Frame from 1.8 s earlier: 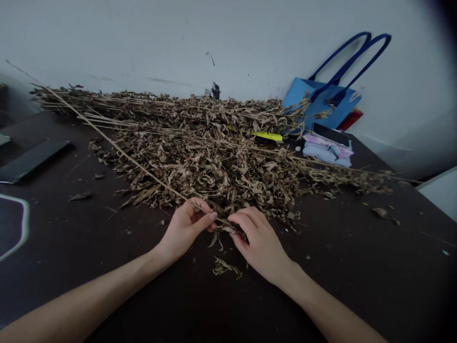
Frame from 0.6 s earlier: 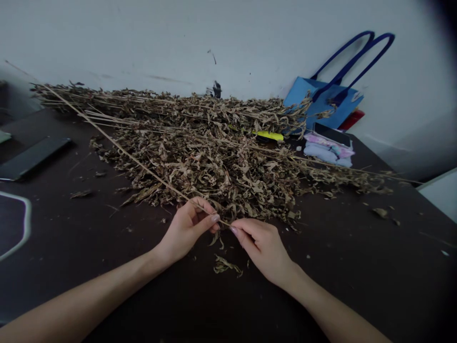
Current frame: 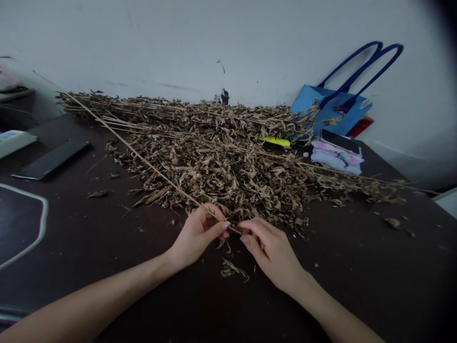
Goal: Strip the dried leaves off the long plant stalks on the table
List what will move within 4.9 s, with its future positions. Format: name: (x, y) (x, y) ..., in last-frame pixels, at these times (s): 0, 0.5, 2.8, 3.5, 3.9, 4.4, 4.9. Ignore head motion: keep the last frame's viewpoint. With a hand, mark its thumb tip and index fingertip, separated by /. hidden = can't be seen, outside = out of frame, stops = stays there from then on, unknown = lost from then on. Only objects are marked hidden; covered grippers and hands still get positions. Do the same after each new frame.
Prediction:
left hand: (230, 223)/(221, 220) (240, 242)/(234, 238) (236, 258)/(248, 254) (237, 259)/(243, 260) (238, 259)/(243, 260) (237, 258)/(243, 259) (242, 266)/(241, 261)
right hand: (243, 236)/(238, 230) (220, 223)/(212, 213) unknown

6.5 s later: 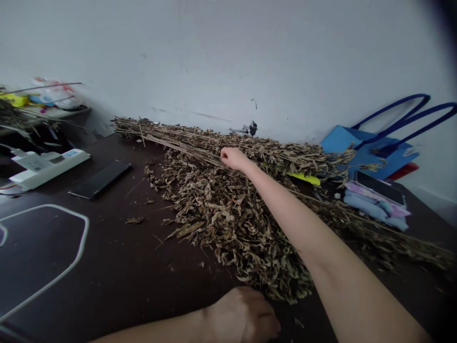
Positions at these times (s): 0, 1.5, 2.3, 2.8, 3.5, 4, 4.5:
long dried plant stalk: (221, 160) (252, 210) (252, 250) (256, 244) (247, 250) (245, 249) (242, 248)
left hand: (280, 340)/(275, 333) (249, 246)/(247, 251) (247, 245)/(241, 258) (249, 252)/(247, 244) (252, 251)/(246, 262) (250, 252)/(245, 263) (252, 255)/(249, 262)
right hand: (217, 160)/(219, 158) (326, 271)/(319, 267) (307, 283)/(299, 279) (314, 283)/(307, 279) (306, 287)/(300, 283) (303, 286)/(296, 284) (304, 287)/(295, 287)

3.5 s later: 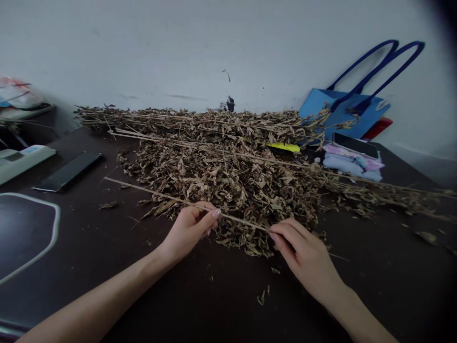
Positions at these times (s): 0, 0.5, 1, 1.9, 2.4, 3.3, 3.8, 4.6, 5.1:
long dried plant stalk: (218, 213) (217, 212) (212, 211) (199, 217) (187, 212) (194, 206) (168, 214) (165, 205) (168, 197)
left hand: (221, 212)/(218, 224) (220, 214)/(217, 225) (221, 215)/(219, 223) (235, 233)/(236, 231) (233, 233)/(228, 242) (226, 224)/(230, 211) (248, 255)/(252, 250) (241, 247)/(242, 236) (227, 220)/(223, 226)
right hand: (275, 237)/(270, 235) (273, 236)/(268, 237) (274, 237)/(267, 239) (268, 244)/(260, 245) (263, 246)/(255, 250) (268, 244)/(261, 249) (257, 254)/(250, 253) (262, 249)/(256, 252) (294, 233)/(281, 224)

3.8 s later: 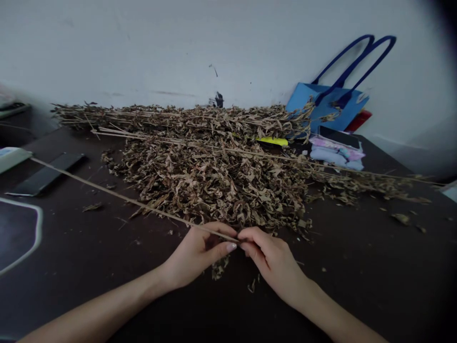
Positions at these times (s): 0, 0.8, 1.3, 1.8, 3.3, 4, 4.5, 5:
long dried plant stalk: (154, 211) (150, 202) (153, 194) (153, 193) (139, 207) (150, 198) stops
left hand: (235, 246)/(240, 241) (229, 239)/(231, 229) (215, 214)/(212, 220) (216, 217)/(214, 226) (232, 244)/(230, 254) (228, 233)/(228, 245) (221, 224)/(221, 244) (221, 226)/(223, 247)
right hand: (245, 244)/(238, 244) (249, 240)/(245, 243) (278, 221)/(267, 213) (258, 238)/(247, 231) (241, 253)/(231, 237) (271, 218)/(271, 215) (268, 235)/(263, 234) (257, 250)/(255, 254)

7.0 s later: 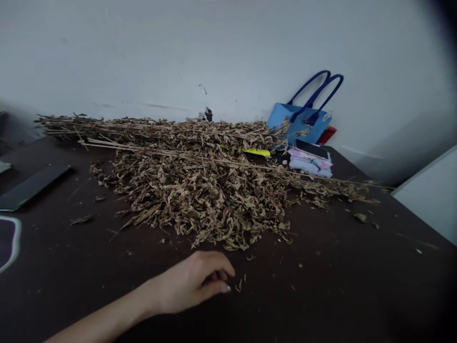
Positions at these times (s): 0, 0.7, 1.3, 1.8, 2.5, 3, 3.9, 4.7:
long leafy dried plant stalk: hidden hidden (223, 159) (231, 154) (228, 156) (228, 154) (208, 14) hidden
left hand: (229, 287)/(238, 280) (225, 266)/(239, 258) (216, 250)/(227, 245) (210, 238)/(221, 233) (188, 152)/(190, 157) (206, 167)/(211, 162) (210, 174)/(211, 173) (211, 170)/(212, 164)

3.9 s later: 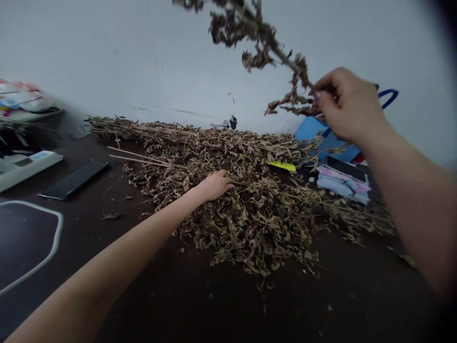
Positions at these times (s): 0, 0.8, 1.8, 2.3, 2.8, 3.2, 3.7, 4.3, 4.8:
long leafy dried plant stalk: (261, 33) hidden (228, 161) (210, 144) (240, 186) (248, 222) (260, 215) (254, 218) (261, 220)
left hand: (233, 185)/(233, 184) (235, 182)/(236, 176) (221, 155)/(223, 159) (185, 134)/(189, 136) (220, 177)/(225, 180) (260, 223)/(265, 224) (251, 244)/(254, 237) (227, 254)/(231, 252) (230, 268)/(240, 260)

